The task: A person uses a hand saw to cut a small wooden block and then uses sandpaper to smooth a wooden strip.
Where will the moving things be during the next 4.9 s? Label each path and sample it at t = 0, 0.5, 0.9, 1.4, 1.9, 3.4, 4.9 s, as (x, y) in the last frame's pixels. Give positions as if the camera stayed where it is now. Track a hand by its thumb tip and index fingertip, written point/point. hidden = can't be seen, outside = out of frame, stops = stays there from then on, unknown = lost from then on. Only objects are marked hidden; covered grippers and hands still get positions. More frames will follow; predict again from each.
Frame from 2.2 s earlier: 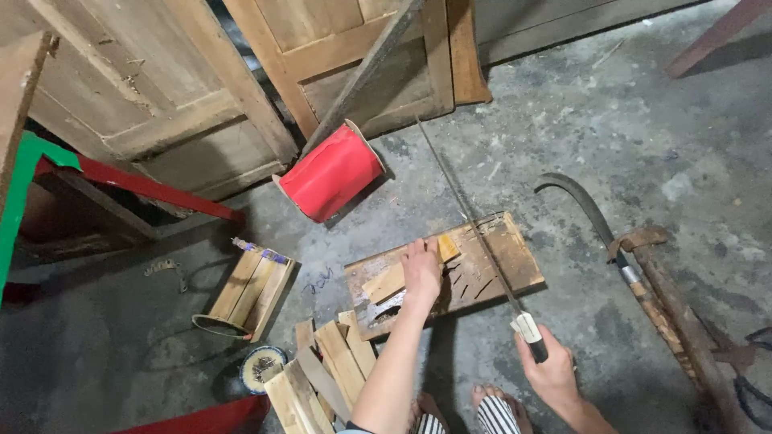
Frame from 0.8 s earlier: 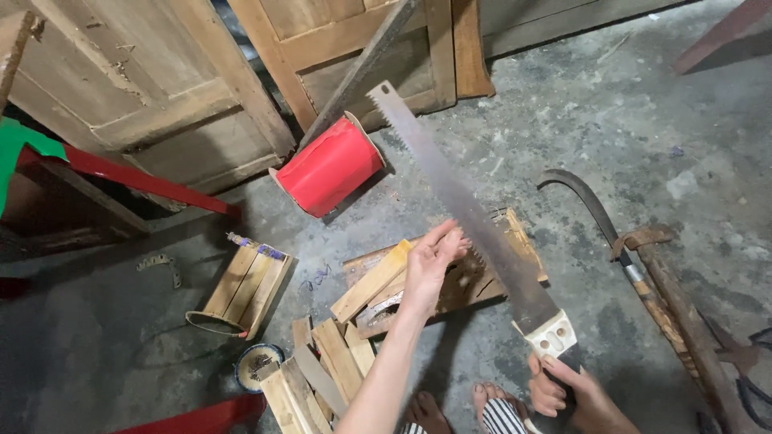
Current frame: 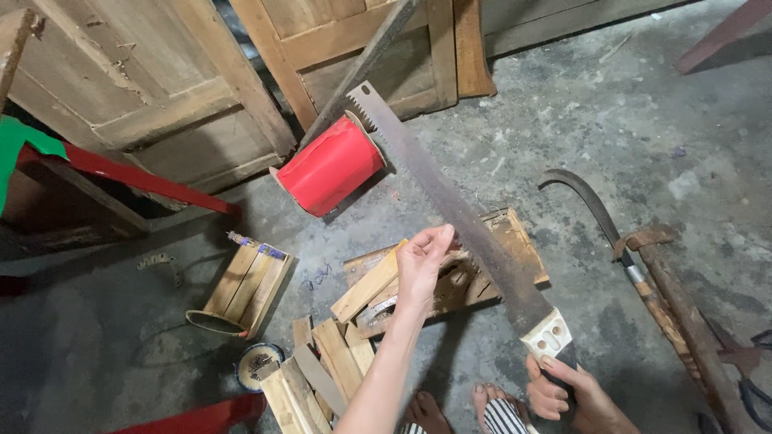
hand saw with black and white handle: (473, 235) (473, 241) (475, 245) (511, 253) (503, 261) (494, 259) (481, 268)
wooden block with yellow end: (372, 281) (372, 281) (372, 281) (371, 281) (372, 279) (368, 265) (416, 267)
left hand: (449, 230)/(452, 234) (443, 229)/(443, 226) (444, 233)/(445, 228) (437, 272)/(428, 251) (422, 270)/(429, 247) (389, 260)/(380, 244) (429, 262)/(434, 243)
right hand: (543, 357)/(533, 370) (541, 362)/(533, 374) (545, 364)/(535, 373) (547, 344)/(539, 358) (538, 349)/(533, 363) (523, 344)/(526, 353) (513, 349)/(517, 334)

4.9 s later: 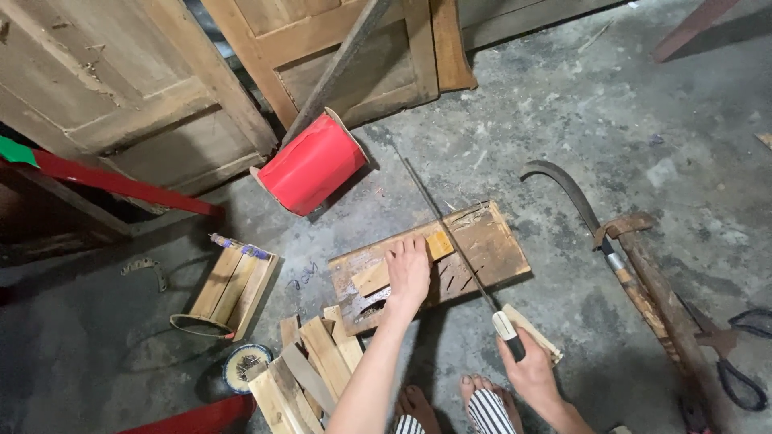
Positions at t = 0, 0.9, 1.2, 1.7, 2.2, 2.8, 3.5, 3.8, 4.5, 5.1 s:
hand saw with black and white handle: (467, 263) (469, 272) (456, 247) (467, 241) (459, 260) (458, 262) (447, 238) (466, 259) (452, 257) (451, 251)
right hand: (500, 342)/(504, 327) (505, 359)/(509, 350) (488, 329)/(494, 325) (493, 332)/(497, 325) (496, 347)/(498, 344) (490, 347)/(494, 345) (476, 312)/(481, 318) (496, 340)/(497, 335) (489, 340)/(491, 334) (484, 330)/(487, 332)

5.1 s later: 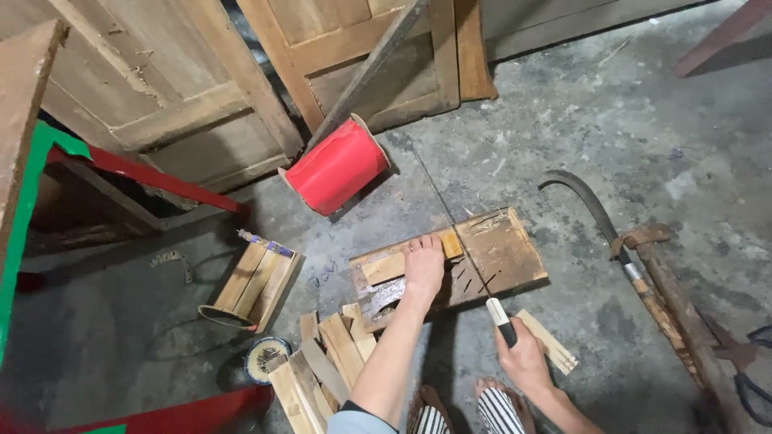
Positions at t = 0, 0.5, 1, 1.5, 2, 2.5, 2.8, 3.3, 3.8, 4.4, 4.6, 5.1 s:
hand saw with black and white handle: (468, 253) (485, 275) (481, 285) (468, 258) (484, 288) (476, 275) (464, 248) (486, 276) (483, 285) (471, 250) (482, 253) (486, 294)
right hand: (498, 332)/(502, 333) (513, 350)/(514, 341) (516, 370)/(518, 367) (498, 334)/(500, 338) (516, 371)/(519, 369) (509, 355)/(512, 346) (491, 322)/(495, 327) (516, 363)/(520, 362) (513, 365)/(515, 367) (497, 318)/(503, 331) (509, 333)/(515, 314) (516, 377)/(518, 370)

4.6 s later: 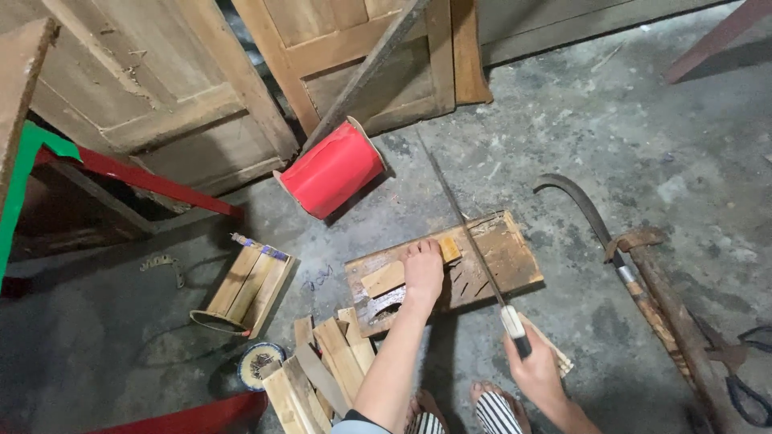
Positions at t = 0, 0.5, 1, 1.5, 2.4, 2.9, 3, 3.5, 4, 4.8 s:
hand saw with black and white handle: (480, 256) (484, 296) (466, 257) (462, 249) (460, 239) (477, 259) (478, 261) (483, 264) (484, 253) (487, 263)
tiny wood sliver: hidden hidden hidden hidden hidden (463, 279) (463, 279) (463, 274) (455, 279) (474, 333)
left hand: (429, 262)/(428, 241) (426, 262)/(428, 242) (429, 262)/(428, 242) (429, 262)/(429, 241) (432, 263)/(433, 243) (430, 263)/(431, 243) (430, 266)/(431, 242) (456, 283)/(459, 266) (456, 283)/(461, 278) (482, 352)/(483, 342)
right hand: (508, 336)/(514, 316) (515, 380)/(516, 372) (494, 334)/(496, 330) (487, 319)/(494, 325) (479, 306)/(483, 308) (511, 341)/(518, 320) (512, 342)/(516, 322) (508, 335)/(511, 321) (520, 340)/(532, 313) (485, 338)/(480, 343)

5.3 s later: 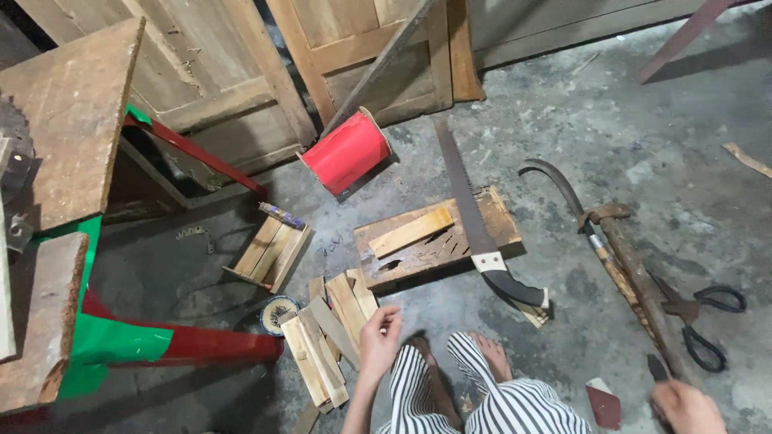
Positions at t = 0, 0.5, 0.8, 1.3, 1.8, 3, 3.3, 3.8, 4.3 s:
hand saw with black and white handle: (475, 225) (475, 225) (475, 225) (475, 225) (472, 228) (559, 230) (569, 235) (576, 231) (627, 252)
wooden block with yellow end: (411, 233) (411, 233) (411, 233) (411, 233) (413, 241) (385, 256) (369, 273) (329, 309) (328, 325)
left hand: (399, 319)/(402, 310) (394, 340)/(397, 331) (392, 331)/(396, 324) (399, 278)/(396, 264) (418, 249)/(409, 226) (390, 252)/(383, 245) (372, 267)/(370, 261) (339, 308)/(320, 308) (340, 321)/(318, 323)
right hand: (649, 383)/(658, 389) (681, 426)/(689, 430) (658, 353)/(660, 355) (510, 295)/(523, 267) (501, 306)/(505, 279) (575, 324)/(595, 305) (584, 331)/(606, 309) (584, 332)/(608, 315) (618, 333)/(643, 316)

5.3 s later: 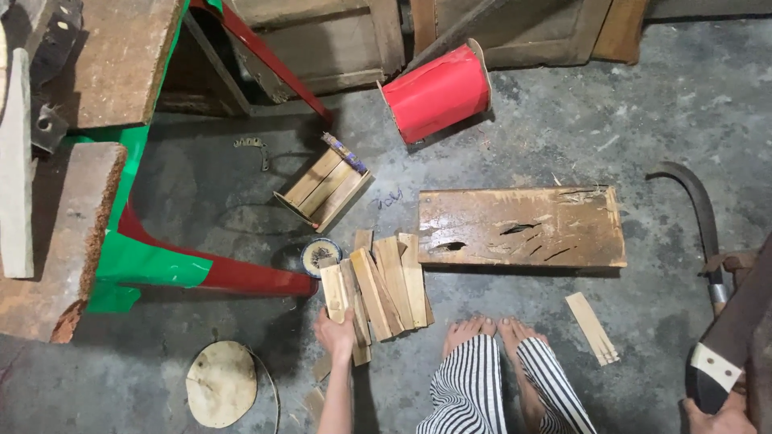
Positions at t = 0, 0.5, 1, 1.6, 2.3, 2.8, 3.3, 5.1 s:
hand saw with black and white handle: hidden hidden (743, 359) (753, 304) (710, 288) (692, 291) (696, 297) (696, 297)
bunch of wooden slats: (341, 307) (342, 308) (342, 309) (350, 307) stops
left hand: (349, 309)/(320, 308) (363, 310)/(340, 302) (368, 301)/(342, 295) (369, 298)/(338, 299) (371, 300)/(338, 305) stops

